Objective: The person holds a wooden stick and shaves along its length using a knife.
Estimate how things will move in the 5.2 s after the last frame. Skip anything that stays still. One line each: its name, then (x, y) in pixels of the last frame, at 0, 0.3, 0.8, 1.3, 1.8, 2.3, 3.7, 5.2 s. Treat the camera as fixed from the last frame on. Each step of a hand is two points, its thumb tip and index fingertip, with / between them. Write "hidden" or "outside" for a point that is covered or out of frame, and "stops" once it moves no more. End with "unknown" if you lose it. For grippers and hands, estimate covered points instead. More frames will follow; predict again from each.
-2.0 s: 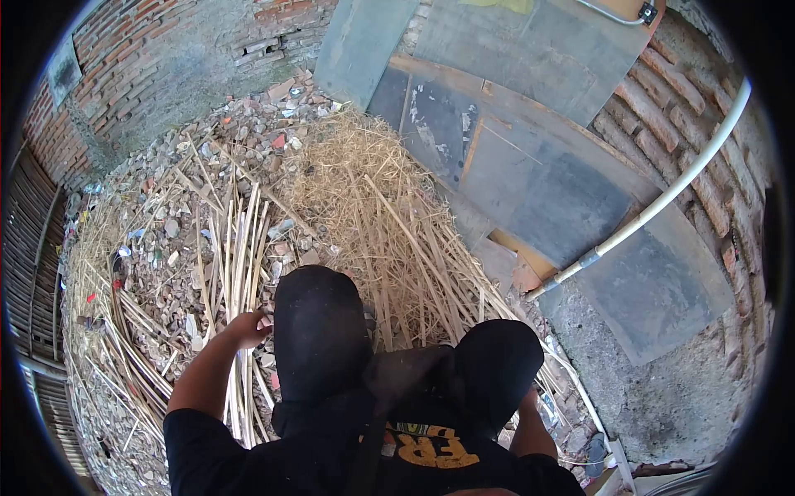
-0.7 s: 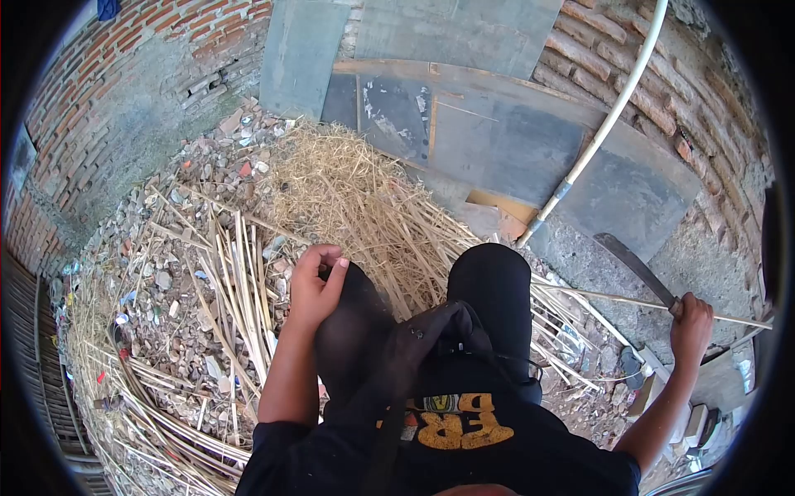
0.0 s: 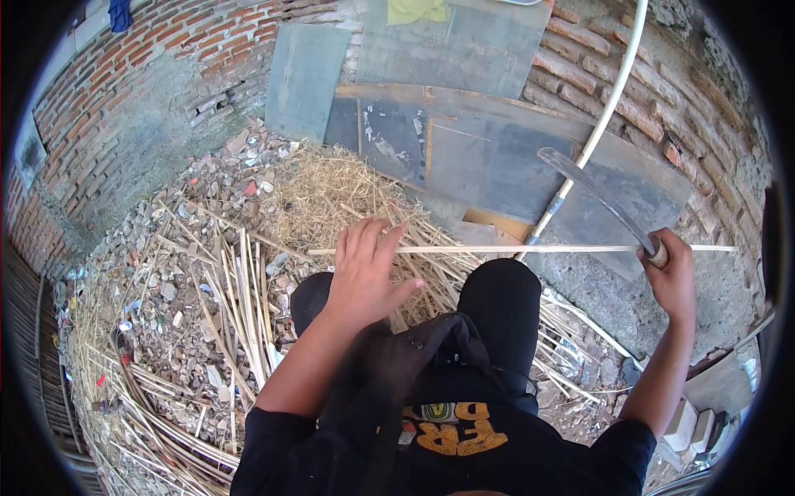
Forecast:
long knife with wooden handle: (611, 205) (488, 193) (384, 210) (377, 251) (369, 251) (366, 248) (392, 203) (383, 215)
thin pale wooden stick: (522, 249) (508, 218) (350, 221) (389, 209) (394, 231) (399, 236) (385, 219) (384, 216)
left hand: (417, 278)/(398, 228) (355, 297)/(342, 290) (330, 352)/(325, 371) (342, 328)/(331, 350) (330, 336)/(323, 354) stops
right hand: (645, 258)/(652, 245) (556, 209)/(553, 195) (438, 229)/(439, 217) (434, 253)/(430, 245) (421, 253)/(420, 245) (415, 252)/(414, 242) (423, 230)/(424, 221) (420, 239)/(422, 230)

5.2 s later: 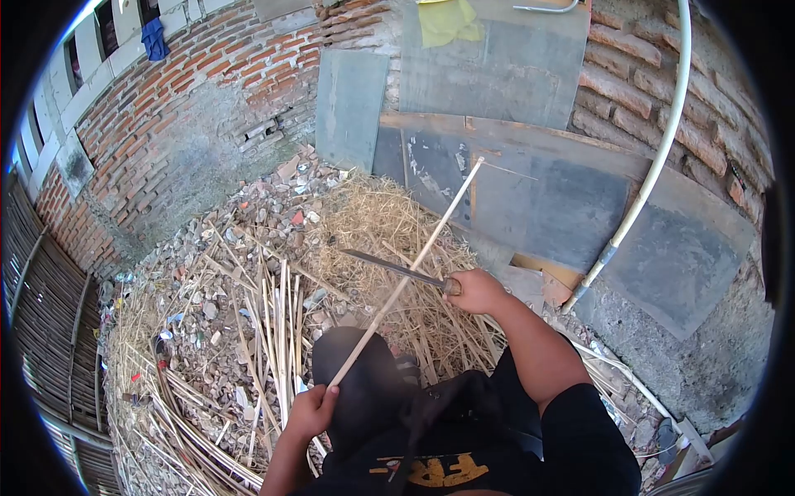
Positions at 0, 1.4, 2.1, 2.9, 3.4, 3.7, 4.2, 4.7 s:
long knife with wooden handle: (407, 272) (387, 310) (389, 299) (388, 298) (387, 308) (404, 278) (386, 306) (384, 314)
right hand: (445, 300)/(451, 289) (439, 319)/(443, 308) (440, 313)/(442, 301) (437, 316)/(440, 307) (439, 320)/(443, 310) (443, 303)/(447, 294) (439, 315)/(439, 305) (438, 319)/(439, 308)

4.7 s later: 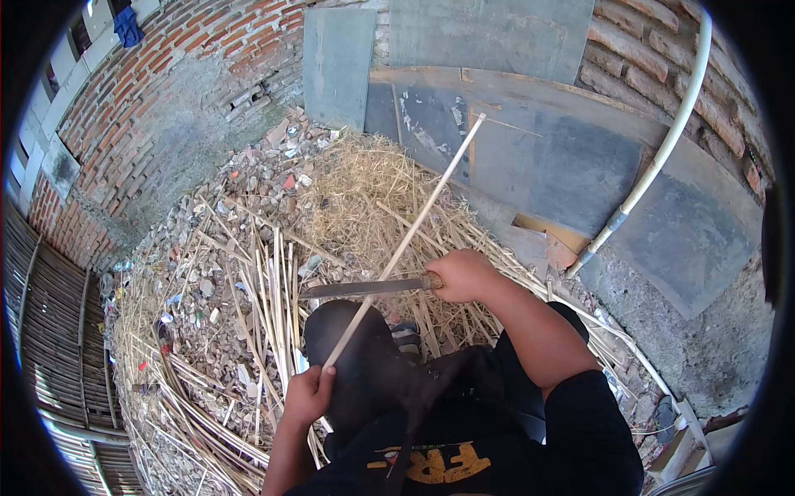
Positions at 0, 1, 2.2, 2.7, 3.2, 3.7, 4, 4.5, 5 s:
long knife with wooden handle: (378, 286) (399, 243) (392, 248) (415, 219) (429, 226) (403, 249) (419, 234) (417, 220) (390, 248)
right hand: (435, 291)/(436, 277) (443, 277)/(448, 265) (438, 279)/(445, 268) (456, 256)/(462, 240) (465, 250)/(481, 239) (461, 263)/(464, 252) (464, 257)/(467, 248) (462, 249)/(462, 239) (452, 261)/(449, 250)

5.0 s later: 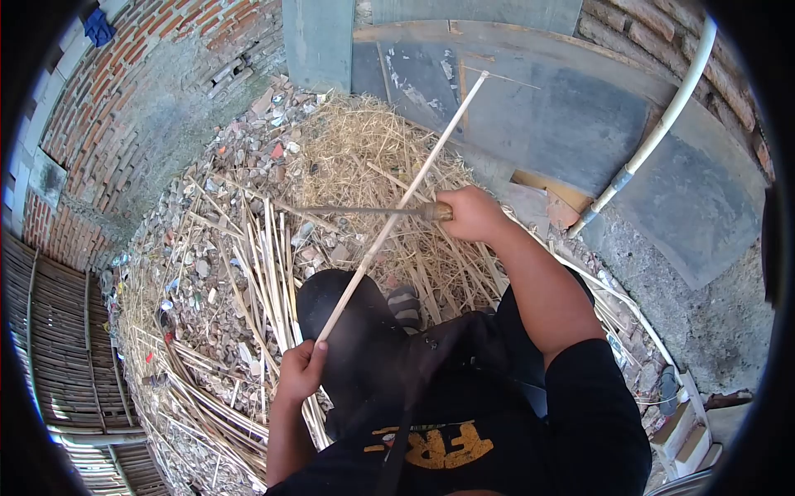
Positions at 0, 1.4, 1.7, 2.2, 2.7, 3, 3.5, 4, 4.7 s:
long knife with wooden handle: (379, 211) (371, 231) (370, 230) (383, 214) (383, 212) (382, 212) (378, 210) (380, 210) (379, 228)

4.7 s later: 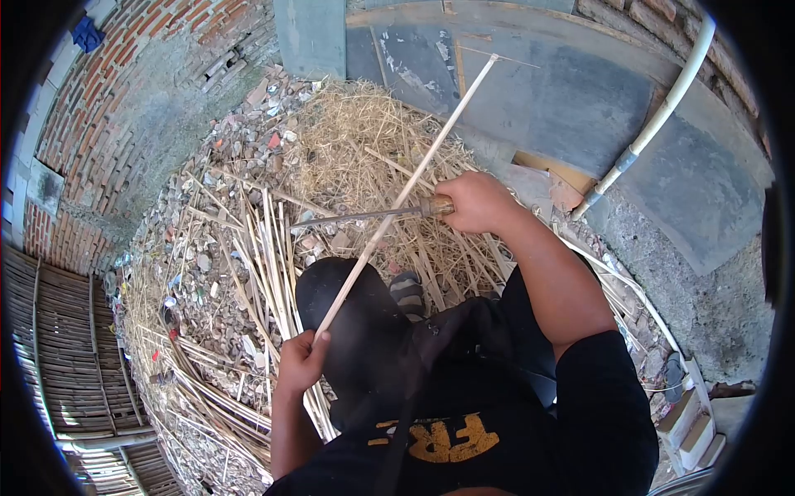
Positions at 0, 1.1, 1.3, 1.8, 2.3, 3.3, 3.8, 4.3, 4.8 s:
long knife with wooden handle: (376, 213) (402, 165) (403, 166) (429, 139) (376, 216) (398, 164) (408, 150) (380, 199) (370, 209)
thin pale wooden stick: (405, 193) (398, 207) (395, 205) (400, 209) (412, 197) (404, 187) (397, 199) (400, 195) (406, 191)
right hand: (450, 216)/(447, 203) (460, 197)/(456, 190) (458, 193)/(456, 184) (471, 175)/(471, 166) (453, 215)/(445, 202) (453, 194)/(452, 180) (458, 186)/(457, 175) (445, 208)/(443, 198) (445, 215)/(442, 203)

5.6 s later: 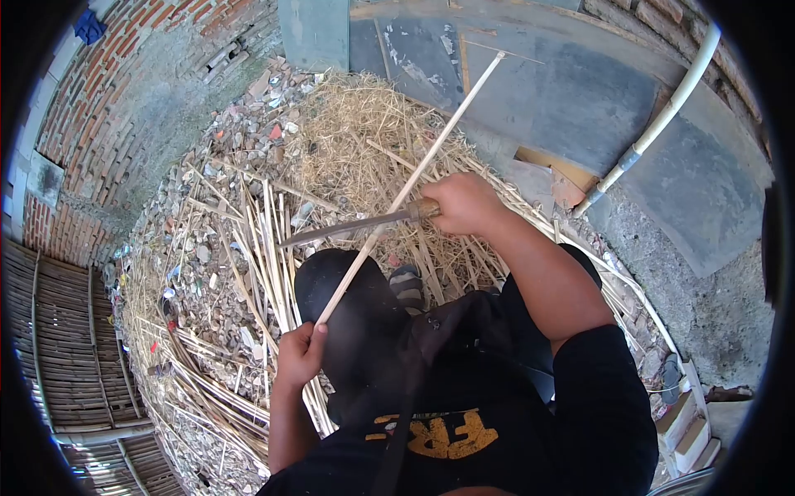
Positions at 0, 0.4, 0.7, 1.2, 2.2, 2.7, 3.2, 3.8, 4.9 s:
long knife with wooden handle: (365, 222) (396, 156) (366, 220) (365, 211) (407, 147) (384, 185) (372, 194) (369, 207) (366, 212)
right hand: (440, 214)/(438, 204) (456, 190)/(454, 177) (441, 217)/(434, 206) (441, 213)/(437, 203) (459, 183)/(454, 171) (444, 202)/(439, 191) (448, 208)/(446, 196) (443, 214)/(438, 201) (441, 215)/(437, 204)

